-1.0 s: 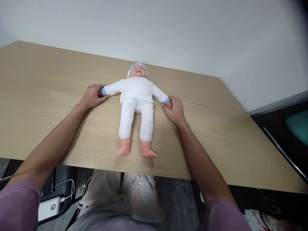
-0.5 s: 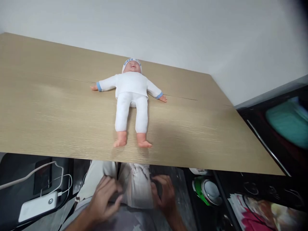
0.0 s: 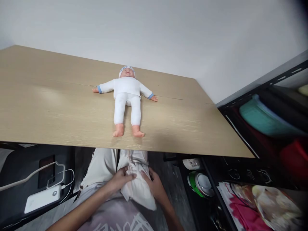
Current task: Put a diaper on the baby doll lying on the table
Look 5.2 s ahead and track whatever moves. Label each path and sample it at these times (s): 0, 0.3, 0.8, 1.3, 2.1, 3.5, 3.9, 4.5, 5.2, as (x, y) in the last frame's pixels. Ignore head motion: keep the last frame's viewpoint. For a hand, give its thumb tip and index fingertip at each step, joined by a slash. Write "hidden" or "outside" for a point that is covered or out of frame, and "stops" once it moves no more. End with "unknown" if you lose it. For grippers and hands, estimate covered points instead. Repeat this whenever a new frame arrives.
baby doll in white clothes: (127, 92) (127, 92) (127, 92) (127, 92) (128, 92) (126, 84) (126, 91) stops
white disposable diaper: (136, 178) (138, 190) (127, 179) (127, 165) (125, 155) (128, 116) (127, 116) (127, 116) (129, 101)
left hand: (138, 177)/(139, 173) outside/(131, 200) (121, 185)/(121, 175) (110, 181)/(115, 170) (135, 126)/(140, 128) (138, 100)/(144, 89) (120, 117)/(127, 108) (110, 120)/(119, 119) (120, 94)/(118, 96)
right hand: (142, 174)/(141, 173) (150, 223)/(154, 194) (137, 176)/(145, 165) (119, 154)/(120, 139) (121, 152)/(120, 138) (131, 104)/(132, 95) (147, 105)/(141, 104) (147, 121)/(137, 120) (141, 101)/(139, 104)

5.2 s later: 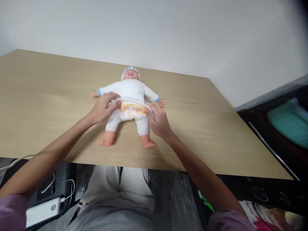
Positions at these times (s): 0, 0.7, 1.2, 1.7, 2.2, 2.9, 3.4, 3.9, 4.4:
white disposable diaper: (132, 110) (131, 106) (131, 107) (131, 110) (132, 109) (130, 109) (127, 109) (125, 110) (127, 109)
left hand: (121, 102)/(120, 104) (119, 93)/(120, 93) (117, 107)/(123, 97) (144, 100)/(143, 98) (144, 110)/(143, 98) (145, 110)/(143, 96) (110, 103)/(106, 103) (110, 96)/(107, 103) (119, 88)/(117, 91)
right hand: (147, 110)/(145, 112) (145, 97)/(146, 98) (149, 113)/(144, 106) (150, 109)/(154, 110) (150, 100)/(154, 106) (142, 108)/(137, 99) (131, 94)/(129, 87) (116, 102)/(117, 90) (122, 95)/(119, 87)

